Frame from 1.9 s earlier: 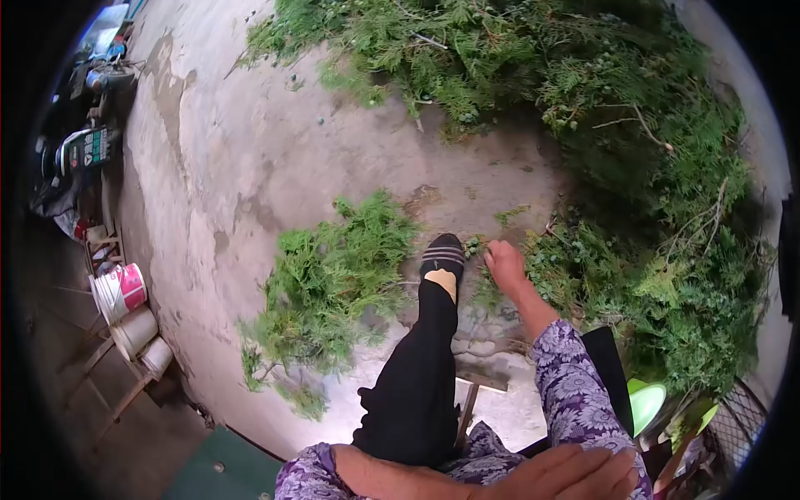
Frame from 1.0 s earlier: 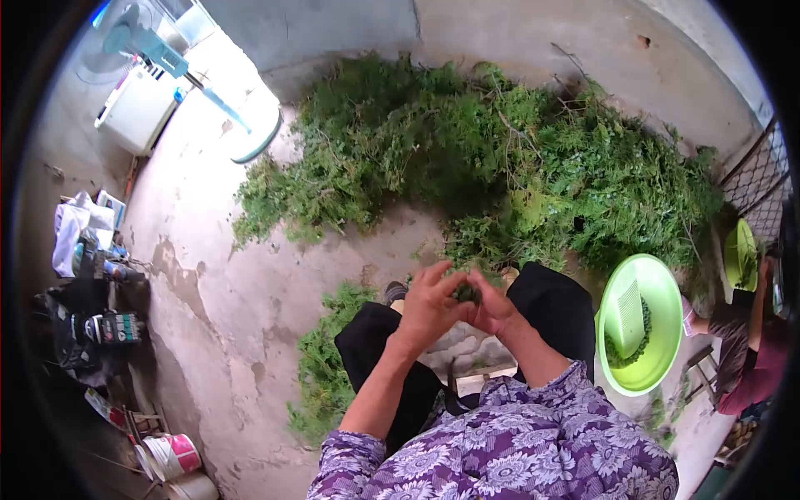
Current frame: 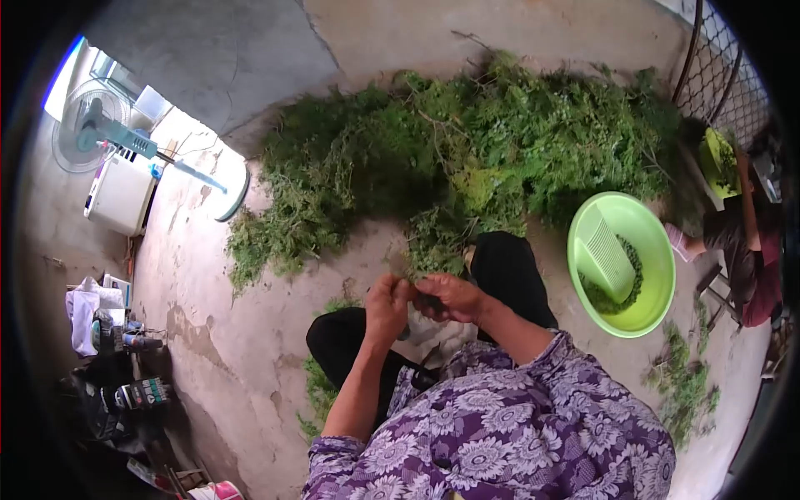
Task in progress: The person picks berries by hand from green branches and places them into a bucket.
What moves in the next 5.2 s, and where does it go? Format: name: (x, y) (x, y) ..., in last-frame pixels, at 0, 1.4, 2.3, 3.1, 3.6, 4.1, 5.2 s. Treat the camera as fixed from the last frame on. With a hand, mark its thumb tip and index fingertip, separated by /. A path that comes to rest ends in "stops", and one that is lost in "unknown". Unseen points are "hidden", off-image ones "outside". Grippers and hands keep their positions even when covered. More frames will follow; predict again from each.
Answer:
left hand: (405, 282)/(405, 287) (392, 309)/(390, 311) (319, 292)/(330, 287) (338, 285)/(353, 275) (344, 284)/(362, 277) (351, 284)/(365, 277) (401, 316)/(411, 320)
right hand: (423, 281)/(421, 296) (615, 294)/(629, 289) (416, 237)/(415, 238) (411, 295)/(414, 298) (405, 311)/(408, 315) (393, 282)/(395, 282) (396, 358)/(390, 358)

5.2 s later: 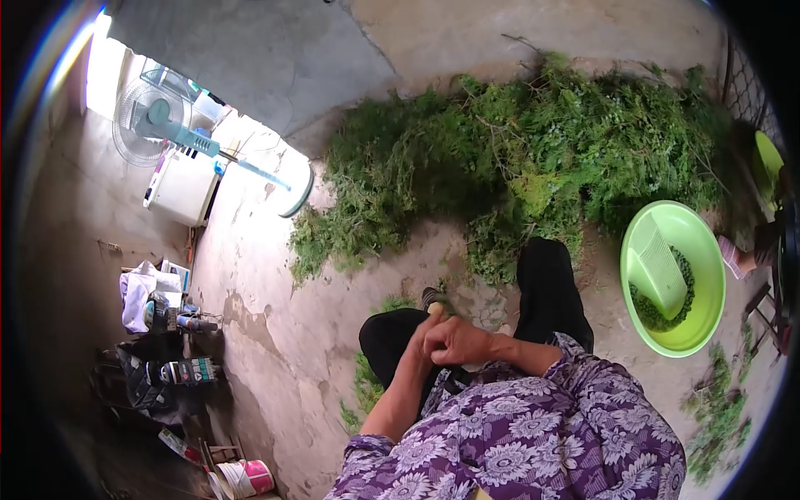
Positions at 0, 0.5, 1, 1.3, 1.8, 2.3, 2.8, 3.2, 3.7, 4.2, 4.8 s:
small cypress sprig with berries: hidden (425, 285) (454, 308) (454, 303) (455, 308) (442, 316) (447, 313) (451, 326) (451, 330) (445, 317) (445, 314)
left hand: (448, 316)/(458, 321) (428, 292)/(440, 288) (463, 328)/(472, 314) (463, 329)/(469, 319) (444, 323)/(451, 323) (429, 335)/(434, 336) (437, 335)/(442, 334) (437, 335)/(442, 336) (434, 341)/(437, 347) (436, 329)/(438, 337) (439, 329)/(443, 334)
right hand: (436, 355)/(431, 355) (461, 310)/(458, 306) (469, 294)/(455, 272) (471, 294)/(457, 272) (476, 287)/(463, 274) (486, 270)/(483, 269) (457, 290)/(454, 283) (453, 306)/(448, 299) (468, 277)/(462, 283) (461, 299)/(455, 301) (456, 292)/(452, 291)

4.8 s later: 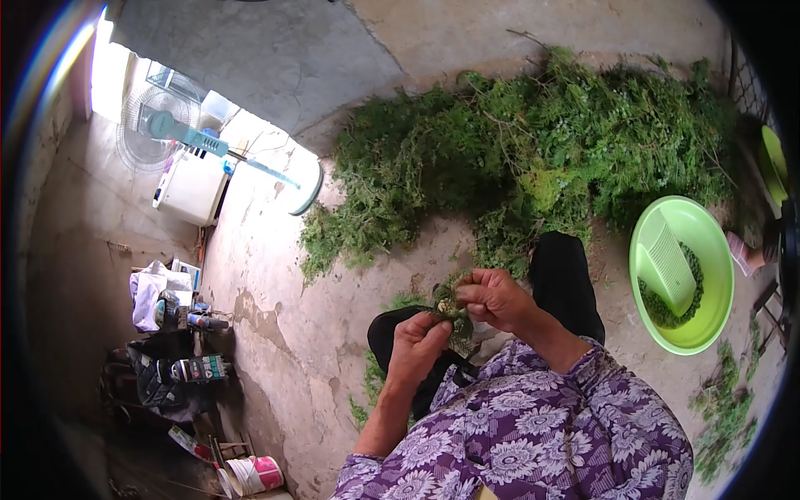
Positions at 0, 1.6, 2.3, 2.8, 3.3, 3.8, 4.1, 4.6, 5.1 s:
small cypress sprig with berries: (452, 310) (448, 312) (328, 344) hidden hidden hidden hidden hidden hidden
left hand: (447, 325)/(451, 330) (448, 317)/(452, 318) (336, 350)/(338, 347) (352, 346)/(341, 341) (412, 269)/(407, 256) (425, 263)/(427, 253) (413, 269)/(415, 258) stops
right hand: (463, 288)/(460, 287) (458, 304)/(462, 307) (665, 283)/(683, 278) (673, 244)/(668, 246) (469, 235)/(467, 222) (450, 287)/(442, 274) (448, 286)/(441, 277) (454, 279)/(454, 278) (446, 284)/(446, 278)

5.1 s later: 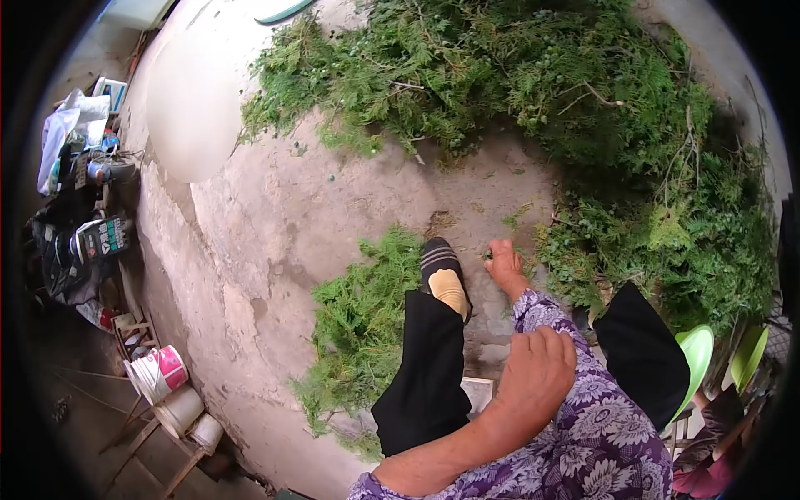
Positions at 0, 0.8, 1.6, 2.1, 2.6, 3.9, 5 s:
tiny cluster of green berries: (488, 255) (477, 239) (582, 308) hidden hidden hidden hidden
large bunch of cypress branches: (395, 100) (395, 100) (395, 100) (395, 100) (395, 100) (395, 100) (501, 191)
left hand: (551, 363)/(557, 337) (556, 365)/(560, 346) (573, 343)/(558, 334) (588, 350)/(581, 346) (577, 359)/(575, 357) (495, 307)/(493, 278) (562, 375)/(567, 335)
right hand: (490, 262)/(494, 253) (483, 234)/(466, 228) (661, 314)/(587, 285) (606, 337)/(595, 307) (724, 361)/(731, 359) (433, 110)/(406, 73) (563, 167)/(563, 164)

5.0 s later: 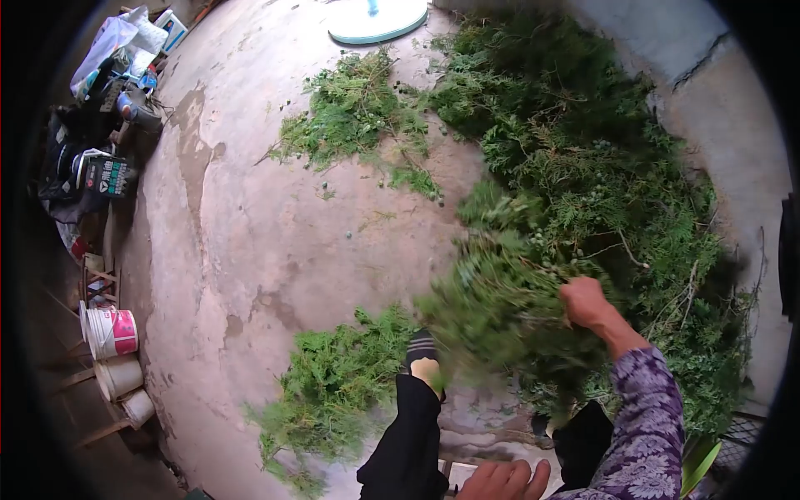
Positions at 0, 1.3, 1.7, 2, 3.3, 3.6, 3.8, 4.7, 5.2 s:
large bunch of cypress branches: (506, 304) (544, 301) stops
long-stemmed cypress branch: (398, 122) (398, 122) (429, 109) (439, 101) (479, 235) stops
short cypress branch with berries: hidden hidden hidden hidden (415, 169) (443, 179) (516, 202) (523, 220) (523, 220)
left hand: (531, 493)/(543, 466) (410, 195)/(391, 188) (422, 154)/(424, 158) (444, 240)/(447, 239) (435, 210)/(421, 197) (460, 222)/(452, 209) (520, 239)/(521, 224) (411, 327)/(409, 326) (415, 320)/(411, 319)
right hand: (571, 302)/(572, 300) (574, 206)/(583, 164) (563, 200)/(575, 159) (564, 199)/(576, 159) (565, 195)/(575, 159) (563, 192)/(573, 161) stops

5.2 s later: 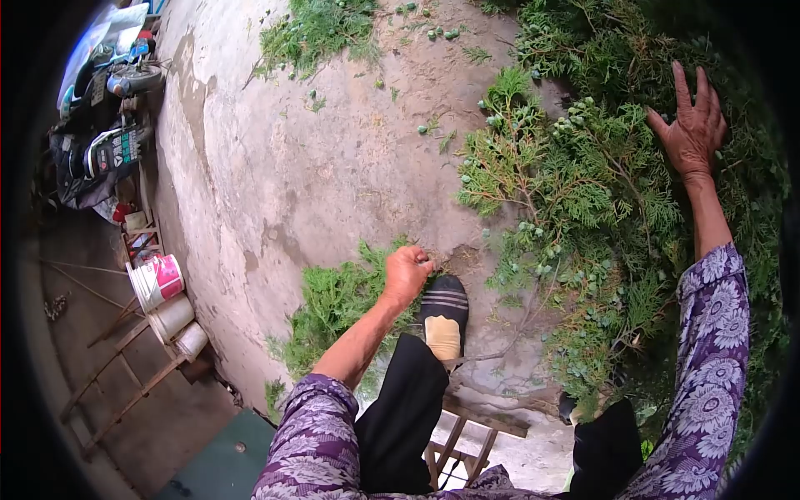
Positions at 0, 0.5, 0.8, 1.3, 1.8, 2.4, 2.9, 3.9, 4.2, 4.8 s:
round green berry: (424, 259) (405, 218) hidden hidden hidden hidden hidden hidden hidden hidden
left hand: (430, 263)/(424, 262) (404, 207)/(408, 210) (425, 122)/(419, 127) (431, 113)/(430, 113) (486, 108)/(479, 102) (413, 98)/(414, 99) (385, 92)/(380, 90) (542, 79)/(530, 77) (539, 84)/(535, 88) (513, 444)/(522, 432)

